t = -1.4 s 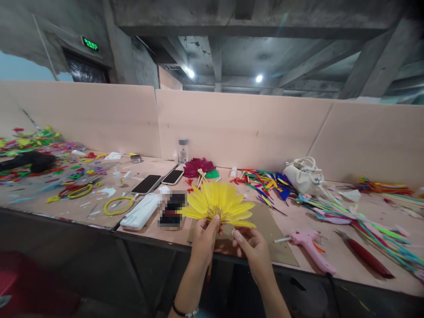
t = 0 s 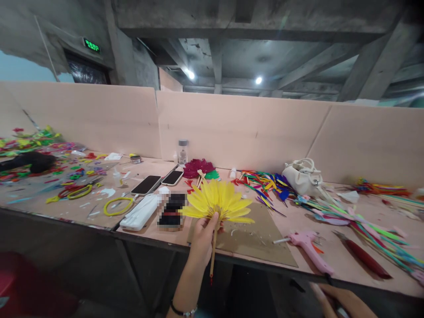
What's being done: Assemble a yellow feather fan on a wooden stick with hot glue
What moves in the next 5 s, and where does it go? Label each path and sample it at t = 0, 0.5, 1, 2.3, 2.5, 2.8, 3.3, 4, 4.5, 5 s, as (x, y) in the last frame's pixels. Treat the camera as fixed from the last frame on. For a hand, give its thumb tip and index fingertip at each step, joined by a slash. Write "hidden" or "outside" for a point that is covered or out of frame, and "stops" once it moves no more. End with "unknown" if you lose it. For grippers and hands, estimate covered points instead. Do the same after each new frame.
single yellow feather: (266, 202) (266, 202) hidden (258, 208) (261, 214) (258, 225) (247, 227) (247, 226) stops
left hand: (219, 213)/(220, 217) (219, 214)/(219, 220) (219, 214)/(218, 220) (224, 216)/(223, 221) (224, 216)/(221, 223) (223, 217)/(221, 225) (224, 219)/(222, 223) (230, 222)/(226, 227) stops

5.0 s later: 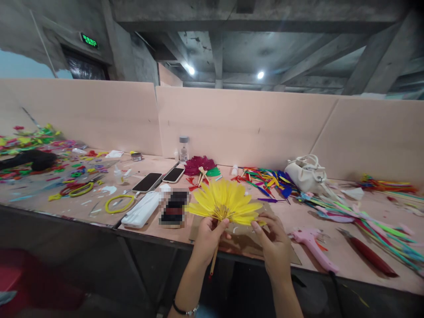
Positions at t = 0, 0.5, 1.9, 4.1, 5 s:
yellow feather fan on wooden stick: (222, 209) (223, 210) (231, 219) (239, 219) (239, 223)
single yellow feather: (250, 222) (248, 224) (249, 207) hidden (222, 236)
left hand: (232, 219)/(227, 221) (232, 218)/(229, 220) (240, 226)/(237, 230) (239, 227)/(225, 214) (228, 215)/(227, 225)
right hand: (254, 222)/(255, 221) (266, 221)/(264, 219) (252, 202)/(249, 195) unknown

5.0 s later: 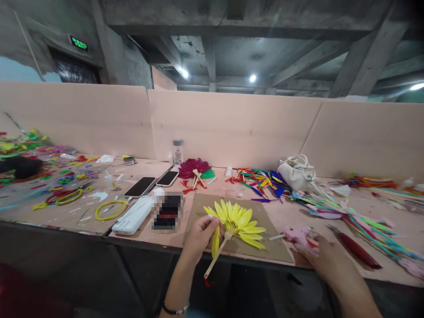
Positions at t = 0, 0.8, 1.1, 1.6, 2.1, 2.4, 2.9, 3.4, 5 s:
pink hot glue gun: (301, 239) (267, 241) (263, 244) (261, 244) (261, 244) (261, 243) (263, 242) (263, 241) hidden
left hand: (221, 218)/(220, 227) (227, 224)/(223, 233) (228, 226)/(224, 235) (230, 228)/(226, 236) (230, 228)/(226, 235) (230, 228)/(226, 235) (230, 229)/(226, 235) (230, 229)/(226, 236) (222, 229)/(222, 214)
right hand: (301, 246)/(304, 239) (263, 249)/(257, 263) (259, 255)/(255, 273) (256, 254)/(257, 275) (256, 254)/(257, 275) (257, 253)/(258, 274) stops

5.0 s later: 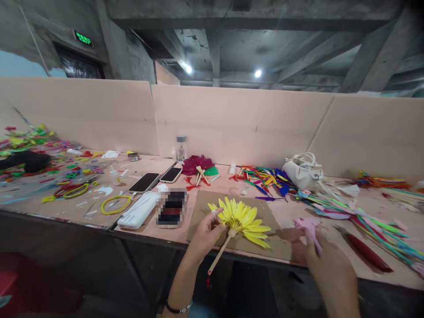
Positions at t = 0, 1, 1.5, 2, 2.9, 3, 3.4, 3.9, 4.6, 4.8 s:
yellow feather fan on wooden stick: (236, 223) (236, 223) (235, 218) (230, 208) (230, 219) (231, 218) (234, 221) stops
single yellow feather: (215, 231) (229, 232) (279, 230) (292, 238) (276, 222) (276, 222) (265, 220) (261, 220) (259, 221) (256, 221)
left hand: (226, 226)/(225, 211) (229, 221)/(224, 208) (235, 234)/(232, 233) (231, 221)/(229, 223) (231, 222)/(227, 232) (232, 223)/(229, 233) (235, 232)/(233, 232) (238, 235)/(236, 234) (239, 235)/(235, 236) (237, 231)/(235, 239)

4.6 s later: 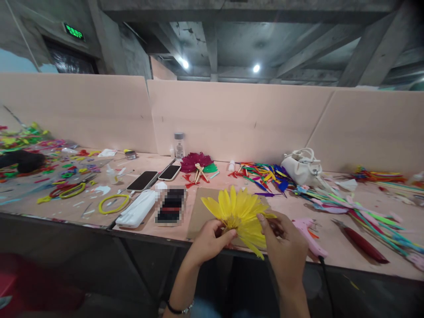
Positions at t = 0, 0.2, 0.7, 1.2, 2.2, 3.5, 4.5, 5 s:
yellow feather fan on wooden stick: (236, 219) (235, 220) (234, 219) (235, 221) (231, 220) (228, 220) stops
single yellow feather: (258, 217) (255, 217) (251, 214) (249, 212) (249, 213) hidden hidden hidden
right hand: (261, 215)/(264, 214) (260, 216)/(262, 215) (261, 208)/(261, 207) (259, 201)/(258, 200) (240, 215)/(237, 214) (237, 216)/(233, 215) (232, 219)/(232, 214) (233, 218)/(232, 213)

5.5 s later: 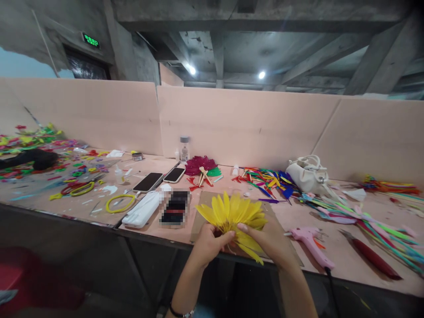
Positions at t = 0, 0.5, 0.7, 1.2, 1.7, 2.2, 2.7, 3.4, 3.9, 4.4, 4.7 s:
yellow feather fan on wooden stick: (232, 223) (233, 224) (232, 224) (231, 224) (231, 223) (231, 223) (229, 220) (219, 210) (216, 211) (198, 206) (210, 207)
left hand: (239, 232)/(235, 236) (241, 237)/(237, 234) (238, 232)/(234, 231) (239, 233)/(235, 231) (236, 230)/(230, 235) (235, 229)/(230, 235) (238, 229)/(232, 238) (225, 215)/(225, 219) (227, 219)/(224, 221) (214, 210)/(213, 217) (224, 214)/(222, 226)
right hand: (237, 222)/(238, 217) (245, 217)/(246, 215) (243, 218)/(244, 216) (242, 218)/(242, 216) (245, 215)/(246, 212) (251, 214)/(250, 209) (273, 201)/(266, 203) (221, 255)/(219, 259) (208, 263)/(209, 274) (247, 251)/(240, 251) (291, 179)/(289, 180)

